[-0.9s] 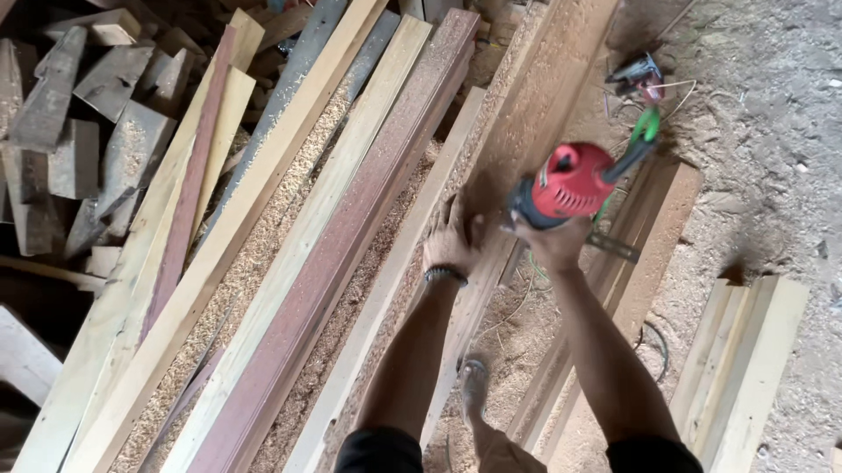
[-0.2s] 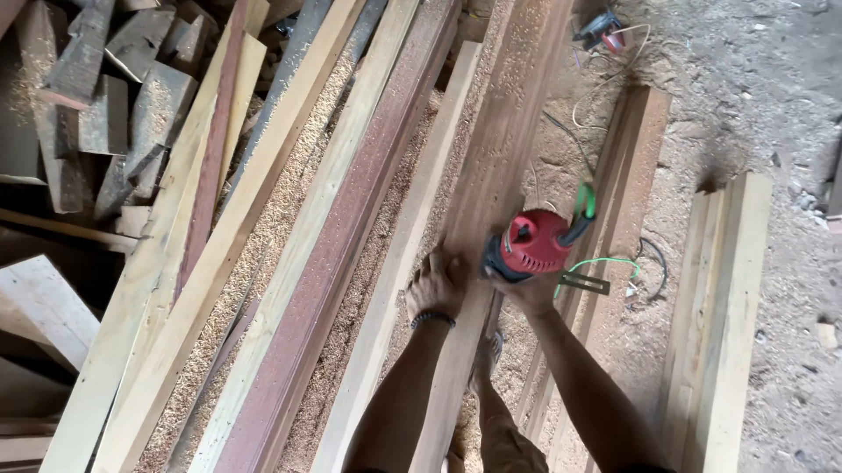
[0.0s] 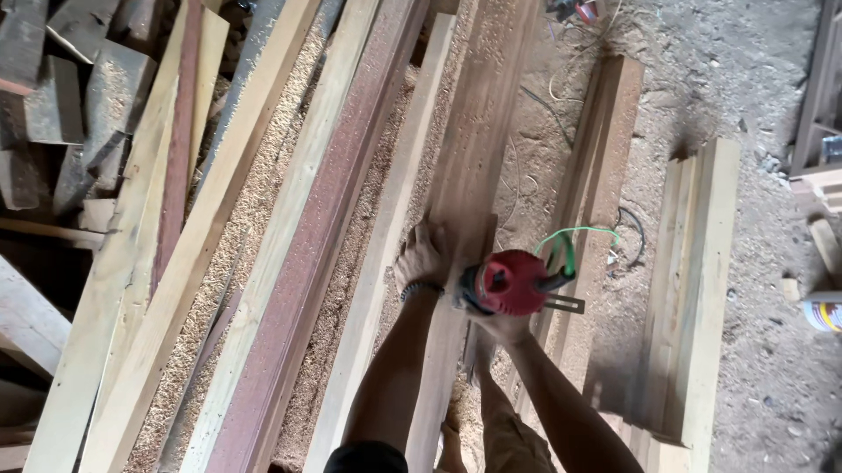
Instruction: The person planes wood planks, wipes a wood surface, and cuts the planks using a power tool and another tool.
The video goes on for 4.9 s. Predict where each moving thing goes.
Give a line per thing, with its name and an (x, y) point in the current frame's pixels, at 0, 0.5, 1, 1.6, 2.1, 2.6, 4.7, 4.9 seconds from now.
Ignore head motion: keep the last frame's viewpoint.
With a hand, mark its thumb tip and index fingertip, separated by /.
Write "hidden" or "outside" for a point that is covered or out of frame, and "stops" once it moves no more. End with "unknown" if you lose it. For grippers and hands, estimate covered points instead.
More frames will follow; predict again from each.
red handheld trim router: (507, 285) (483, 339) (490, 267) (511, 181) (526, 112) (527, 137) (492, 235) (499, 205)
right hand: (497, 288)/(487, 260) (477, 333)/(459, 327) (509, 267)/(481, 257) (470, 219)/(510, 190) (486, 153)/(529, 127) (486, 172)/(528, 141) (451, 261)/(497, 224) (468, 215)/(503, 189)

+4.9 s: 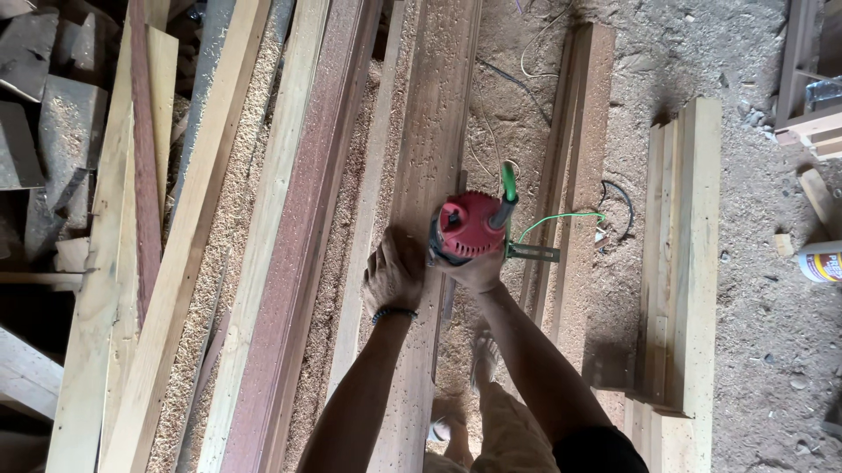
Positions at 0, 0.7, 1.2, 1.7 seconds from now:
red handheld trim router: (467, 229) (478, 137) (499, 13) outside
left hand: (411, 258)/(391, 240) (432, 213)/(406, 180) (465, 134)/(444, 94) (472, 94)/(455, 44)
right hand: (438, 241)/(469, 213) (439, 181)/(486, 142) (461, 69)/(509, 31) outside

